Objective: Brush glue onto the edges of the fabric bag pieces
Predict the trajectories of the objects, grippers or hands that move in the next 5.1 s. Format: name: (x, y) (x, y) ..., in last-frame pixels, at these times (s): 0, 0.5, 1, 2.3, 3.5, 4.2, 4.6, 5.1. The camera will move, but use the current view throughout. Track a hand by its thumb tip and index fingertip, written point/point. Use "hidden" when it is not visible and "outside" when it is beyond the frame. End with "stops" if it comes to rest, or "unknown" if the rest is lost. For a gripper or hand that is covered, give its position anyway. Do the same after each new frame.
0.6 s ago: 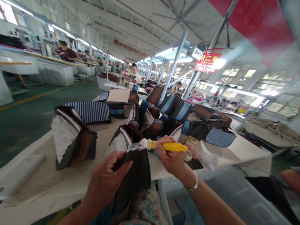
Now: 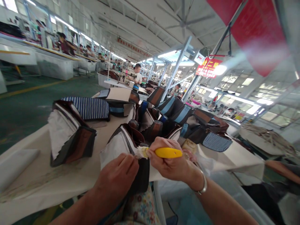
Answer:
yellow-handled glue brush: (162, 153) (155, 141) (165, 143) (117, 156) (141, 143) (196, 145) (211, 173) (201, 174)
dark bag piece with blue stripe and white lining: (126, 156) (125, 157) (126, 157) (101, 172) (104, 179) (108, 178) (126, 164) (126, 171)
left hand: (135, 165)/(138, 167) (135, 167)/(139, 169) (131, 164)/(133, 164) (104, 169)/(85, 153) (102, 154)/(105, 153) (96, 151)/(97, 152) (126, 128)/(128, 127) (110, 137)/(113, 133)
right hand: (151, 151)/(153, 154) (141, 144)/(144, 146) (154, 141)/(154, 145) (129, 146)/(127, 155) (133, 139)/(129, 142) (197, 140)/(197, 144) (215, 170)/(215, 173) (204, 170)/(202, 173)

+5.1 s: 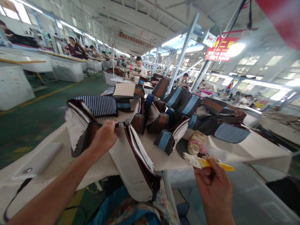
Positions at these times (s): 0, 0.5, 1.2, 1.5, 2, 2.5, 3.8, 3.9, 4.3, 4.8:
yellow-handled glue brush: (208, 164) (201, 163) (171, 148) (144, 134) (158, 124) (145, 126) (151, 138) (144, 147) (163, 130) (150, 127)
dark bag piece with blue stripe and white lining: (135, 161) (128, 150) (122, 152) (124, 155) (123, 155) (123, 156) (117, 150) (117, 150) (118, 161) (113, 162)
left hand: (117, 130)/(119, 126) (117, 130)/(117, 127) (128, 155)/(126, 157) (127, 153)/(127, 153) (125, 153)/(127, 145) (123, 152)/(126, 147) (130, 158)/(135, 154) (131, 159)/(135, 156) (119, 146)/(118, 143) (110, 144)/(112, 141)
right hand: (211, 160)/(210, 163) (203, 159)/(202, 162) (171, 142)/(172, 148) (144, 125)/(147, 133) (152, 119)/(153, 126) (143, 120)/(147, 126) (136, 139)/(138, 142) (135, 143)/(138, 146) (154, 126)/(156, 131) (151, 120)/(153, 125)

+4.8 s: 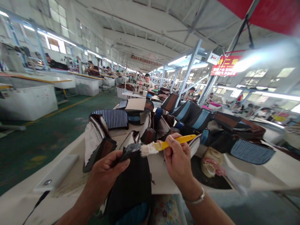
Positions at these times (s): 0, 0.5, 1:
yellow-handled glue brush: (168, 144) (132, 171) (136, 160)
dark bag piece with blue stripe and white lining: (131, 178) (113, 178) (109, 175)
left hand: (130, 159)/(129, 156) (105, 169)/(97, 162) (95, 161)/(93, 167)
right hand: (169, 137)/(170, 142) (137, 159)/(134, 165) (140, 153)/(140, 161)

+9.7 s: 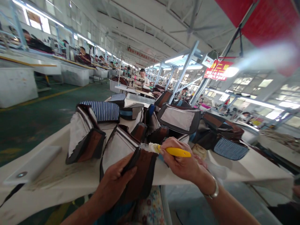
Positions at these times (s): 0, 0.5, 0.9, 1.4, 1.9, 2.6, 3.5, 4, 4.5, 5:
yellow-handled glue brush: (169, 151) (171, 149) (167, 147) (172, 149) (160, 149) (173, 160) (144, 138) (145, 153) (148, 152) (201, 152)
dark bag piece with brown stripe and white lining: (127, 162) (129, 161) (129, 162) (128, 161) (127, 164) (128, 175) (116, 177) (116, 178) (115, 178) (127, 169)
left hand: (136, 167)/(138, 150) (136, 166)/(138, 152) (137, 167)/(142, 154) (133, 174)/(145, 162) (132, 177)/(146, 166) (120, 169)/(123, 156) (112, 154)/(111, 164) (113, 154)/(117, 159) (110, 151)/(108, 162) (111, 149)/(103, 155)
right hand: (163, 149)/(162, 152) (167, 147)/(165, 150) (164, 146)/(162, 147) (163, 148)/(162, 150) (155, 151)/(156, 154) (176, 150)/(175, 155) (144, 132)/(146, 135) (134, 153)/(132, 154) (136, 152)/(133, 150) (205, 150)/(205, 156)

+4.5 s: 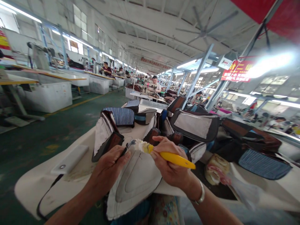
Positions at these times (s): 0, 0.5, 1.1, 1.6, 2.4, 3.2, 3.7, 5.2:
yellow-handled glue brush: (165, 156) (222, 162) (244, 186) (225, 176) (239, 174) (190, 157) (184, 159) (161, 153)
dark bag piece with brown stripe and white lining: (134, 178) (144, 171) (148, 160) (151, 153) (147, 163) (143, 166) (141, 168) (137, 158)
left hand: (131, 152)/(129, 161) (131, 150)/(124, 155) unknown
right hand: (153, 155)/(152, 152) (227, 159)/(227, 166) (235, 178)/(236, 179) (218, 173)/(216, 171) (233, 166)/(231, 171) (178, 158)/(175, 156) (178, 159)/(177, 157) (158, 154)/(158, 160)

